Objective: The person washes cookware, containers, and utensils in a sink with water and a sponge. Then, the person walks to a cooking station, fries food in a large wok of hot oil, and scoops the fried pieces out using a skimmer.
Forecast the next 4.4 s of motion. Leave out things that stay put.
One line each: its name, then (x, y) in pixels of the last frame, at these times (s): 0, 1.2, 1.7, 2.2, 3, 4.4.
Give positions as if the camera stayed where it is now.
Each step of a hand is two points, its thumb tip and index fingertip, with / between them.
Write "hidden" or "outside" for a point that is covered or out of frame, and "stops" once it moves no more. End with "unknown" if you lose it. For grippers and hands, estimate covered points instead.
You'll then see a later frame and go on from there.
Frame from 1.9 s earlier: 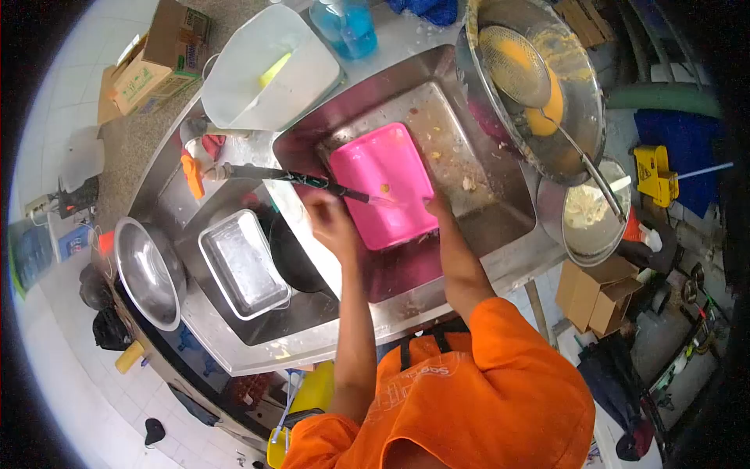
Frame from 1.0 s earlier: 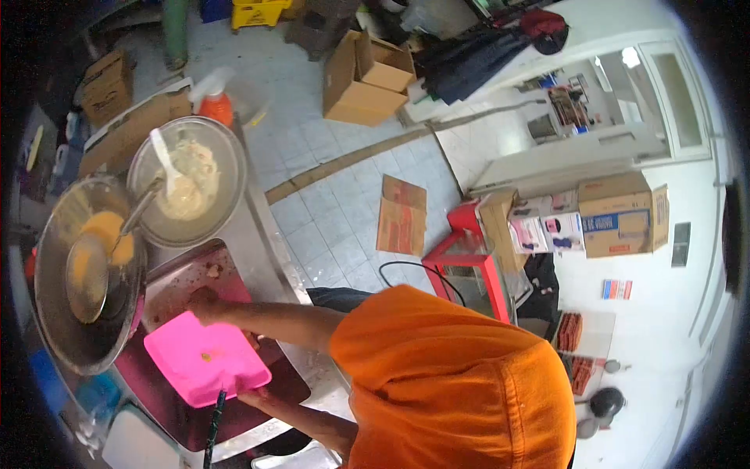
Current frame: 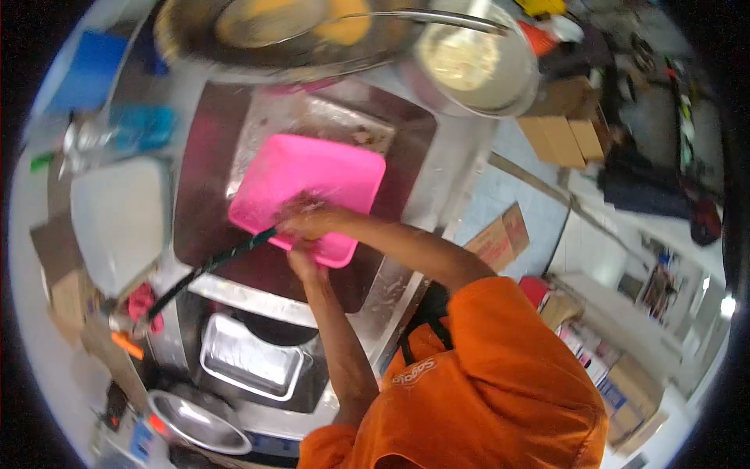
pink plastic tray: (308, 197) (301, 211) (278, 181) (307, 201) (310, 221) hidden
left hand: (307, 238)/(303, 225) (280, 258)/(288, 236) (279, 202)/(295, 179) (298, 238)/(303, 223) (290, 213)/(275, 213) (343, 291)/(344, 286)
right hand: (291, 225)/(282, 216) (308, 219)/(293, 211) (283, 222)/(289, 204) (305, 216)/(287, 205) (366, 219)/(359, 203) unknown

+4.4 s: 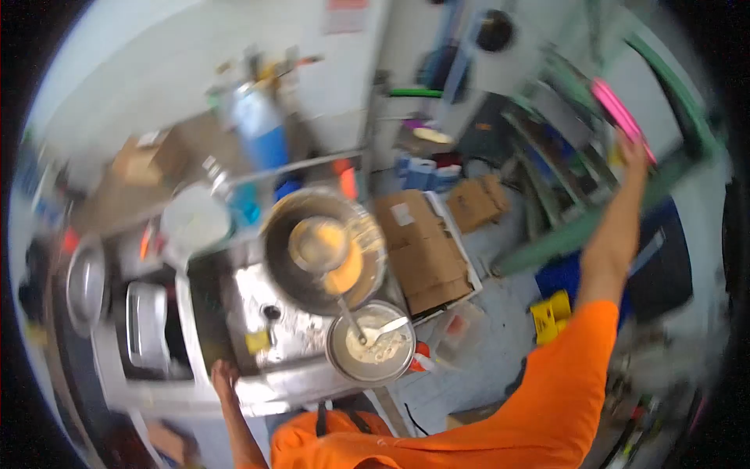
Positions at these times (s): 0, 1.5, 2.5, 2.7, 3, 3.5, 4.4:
pink plastic tray: (621, 117) (196, 211) stops
rectangular steel tray: (146, 326) (139, 339) (242, 320) (261, 319) (251, 323) (249, 328) (262, 323)
left hand: (220, 361)/(223, 362) (131, 369)/(128, 365) (226, 341)/(228, 336) (238, 343)/(242, 343) (236, 313)/(243, 311) (221, 324)/(232, 328) (233, 319)/(245, 323)
right hand: (622, 132)/(627, 130) (203, 351)/(209, 340) (255, 313)/(253, 301) (276, 291)/(277, 280) (263, 334)/(247, 321) (232, 317)/(231, 305) (246, 321)/(241, 305)

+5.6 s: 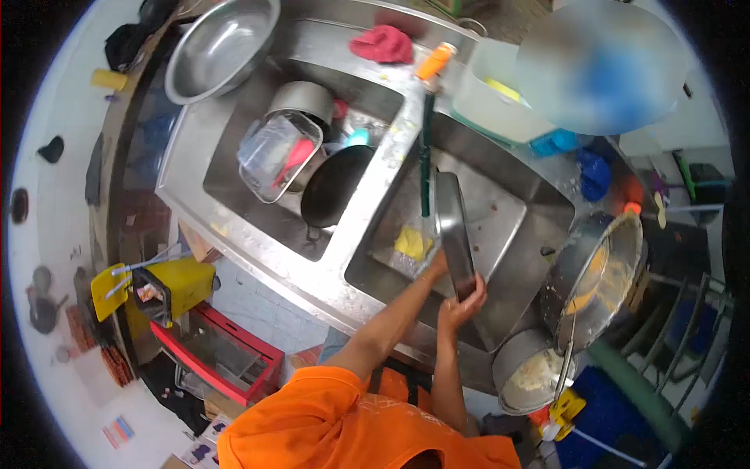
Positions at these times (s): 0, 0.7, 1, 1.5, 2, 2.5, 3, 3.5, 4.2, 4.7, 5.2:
rectangular steel tray: (455, 234) (241, 85) (220, 62) (229, 50) stops
small black wok: (336, 188) (323, 184) (337, 184) (419, 265) (437, 243) (438, 247) (432, 235) (446, 242) (442, 230) (459, 248) (407, 194)
left hand: (461, 256)/(459, 243) (170, 137)/(172, 128) (174, 97)/(178, 98) (187, 69)/(177, 67) (435, 222)/(432, 205) (409, 243)/(407, 249) (404, 246)/(408, 239) (412, 250)/(417, 244) (412, 243)/(416, 234) (430, 240)/(433, 241) (299, 191)/(309, 190)
right hand: (462, 296)/(478, 274) (291, 169)/(327, 161) (309, 186)/(320, 181) (407, 344)/(427, 320) (474, 236)/(468, 233) (400, 261)/(407, 259) (412, 248)/(416, 228) (420, 227)/(432, 212) (414, 237)/(424, 223) (431, 270)/(435, 265) (438, 312)/(483, 287)

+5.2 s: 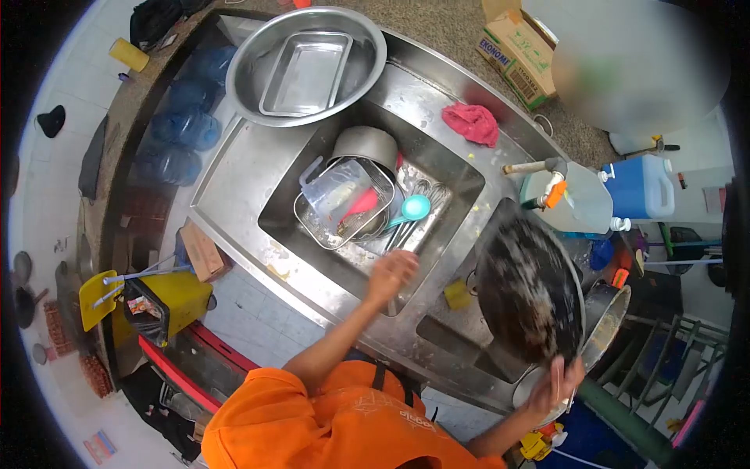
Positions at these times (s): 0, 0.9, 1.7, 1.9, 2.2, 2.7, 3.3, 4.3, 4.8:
small black wok: (530, 290) (298, 84) stops
clear plastic measuring jug: (334, 191) (384, 247) (450, 295) (458, 285) (451, 294) (464, 283) (462, 271) (470, 321) (383, 124)
left hand: (406, 260)/(413, 259) (361, 225)/(357, 246) (452, 262)/(457, 267) (480, 275)/(461, 269) (476, 283)/(461, 273) (461, 292)/(460, 284) (463, 297)/(457, 282) (417, 302)/(425, 288) (366, 230)/(349, 205)
right hand: (559, 363)/(576, 347) (387, 200)/(394, 175) (501, 294)/(499, 300) (499, 283)/(495, 288) (503, 285)/(499, 290) (500, 308)/(504, 301) (465, 293)/(464, 291) (499, 306)/(495, 307) (426, 131)/(421, 121)

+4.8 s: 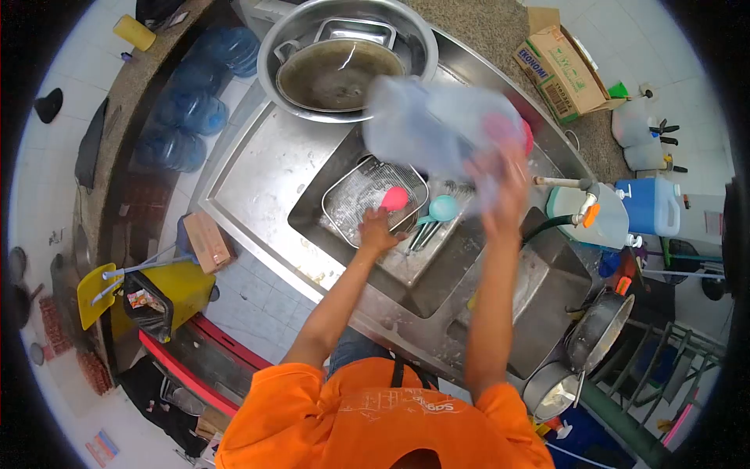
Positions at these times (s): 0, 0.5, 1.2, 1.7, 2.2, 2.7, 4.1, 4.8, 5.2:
clear plastic measuring jug: (436, 129) (349, 57) stops
pink plastic rice spoon: (393, 200) (399, 206) (375, 211) (475, 289) (477, 271) (444, 257) (368, 65) stops
rectangular wire mesh basket: (373, 199) (373, 199) (434, 214) (515, 324) (524, 325) (478, 285) (490, 285) (508, 289) (507, 284)
left hand: (403, 232)/(386, 205) (396, 218)/(393, 203) (439, 250)/(431, 259) (497, 302)/(485, 301) (500, 283)/(494, 274) (488, 280)/(479, 272) (488, 290)/(481, 288) (505, 284)/(497, 287) (502, 286)/(491, 274)
right hand: (504, 153)/(498, 141) (438, 123)/(436, 114) (487, 304)/(478, 297) (544, 340)/(530, 341) (549, 334)/(534, 340) (514, 291)/(502, 299) (507, 284)/(511, 276) (510, 285)/(510, 282) (523, 293)/(524, 284)

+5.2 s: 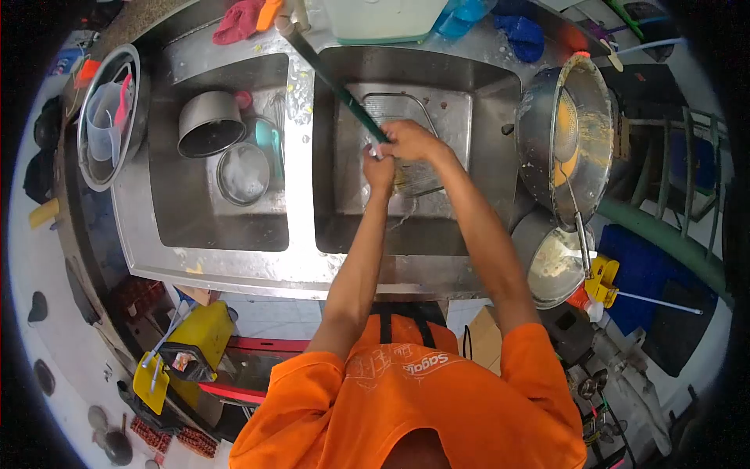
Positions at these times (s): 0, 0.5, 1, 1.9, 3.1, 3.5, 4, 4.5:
rectangular wire mesh basket: (402, 145) (410, 180) (428, 198) (93, 98) (107, 104) stops
small steel pot with scorched base: (244, 174) (244, 174) (244, 174) (244, 174) (208, 192) (394, 185) (367, 157) (406, 157)
left hand: (389, 153)/(373, 148) (388, 175)/(393, 174) (394, 189)/(400, 187) (122, 247)/(131, 228) (157, 213)/(159, 203) (334, 162)/(354, 170) (336, 149)/(352, 149) (363, 145)/(375, 142)
right hand: (381, 150)/(382, 138) (378, 139)/(380, 127) (411, 151)/(418, 136) (76, 81)/(78, 84) (231, 168)/(231, 173) (446, 175)/(436, 170) (372, 147)/(377, 137) (420, 146)/(418, 148)

